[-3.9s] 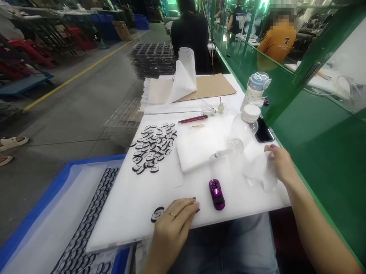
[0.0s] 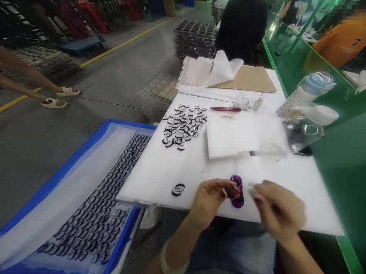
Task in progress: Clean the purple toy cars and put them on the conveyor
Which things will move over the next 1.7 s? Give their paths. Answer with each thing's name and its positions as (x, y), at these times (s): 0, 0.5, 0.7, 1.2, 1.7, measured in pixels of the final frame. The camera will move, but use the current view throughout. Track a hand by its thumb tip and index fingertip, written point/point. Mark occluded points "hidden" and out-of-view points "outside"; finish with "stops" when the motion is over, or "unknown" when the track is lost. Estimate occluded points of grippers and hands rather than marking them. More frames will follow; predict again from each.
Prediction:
white wiping cloth: hidden (240, 190) (236, 199) (260, 203) (254, 203)
small black-edged car window piece: (230, 191) (231, 192) (230, 194) (241, 197) (239, 198)
left hand: (228, 190)/(233, 186) (231, 193)/(232, 186) (231, 195)/(231, 188) (238, 200)/(243, 195) (232, 194)/(238, 188)

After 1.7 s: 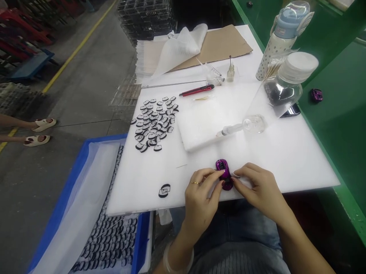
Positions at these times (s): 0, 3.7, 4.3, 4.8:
purple toy car: (316, 95) (227, 169) (225, 182) (228, 186)
white wiping cloth: (242, 180) hidden hidden (270, 154)
clear syringe: (233, 129) (237, 127) (246, 143) (265, 195)
left hand: (219, 179)/(223, 171) (234, 175)/(232, 170) (236, 200)/(235, 175) (233, 197)/(231, 174)
right hand: (234, 177)/(233, 178) (237, 148)/(243, 128) (244, 148)/(239, 142) (338, 177)/(275, 200)

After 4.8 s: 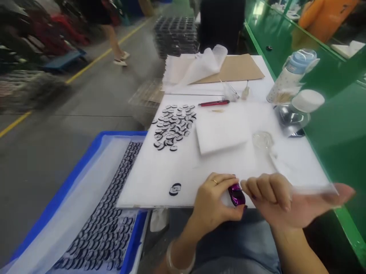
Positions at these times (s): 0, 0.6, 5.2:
purple toy car: (236, 194) (236, 195) (233, 184)
white wiping cloth: (283, 164) (283, 164) (294, 189)
clear syringe: (286, 190) (277, 187) (250, 151)
small black-edged car window piece: (174, 191) (174, 191) (229, 194)
left hand: (240, 205)/(240, 182) (239, 204)/(241, 181) (233, 192)/(238, 187)
right hand: (338, 187)/(284, 207) (315, 171)/(278, 199) (289, 175)/(287, 178)

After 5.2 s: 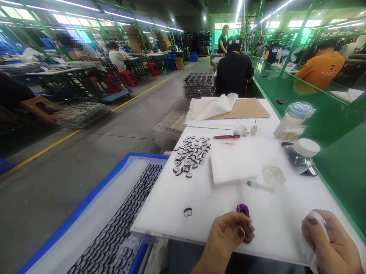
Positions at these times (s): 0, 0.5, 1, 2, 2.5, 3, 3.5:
white wiping cloth: (312, 236) (272, 224) (250, 232) (264, 232) (260, 232) (248, 231) (302, 209)
left hand: (244, 228)/(249, 224) (238, 223)/(244, 221) (240, 227)/(242, 221) (245, 233)/(248, 224) (239, 225)/(244, 217) (240, 238)/(247, 210) (242, 224)/(245, 210)
right hand: (303, 217)/(302, 220) (273, 224)/(270, 227) (256, 235)/(250, 232) (259, 225)/(256, 223) (253, 227)/(252, 227) (255, 236)/(250, 231) (297, 204)/(301, 202)

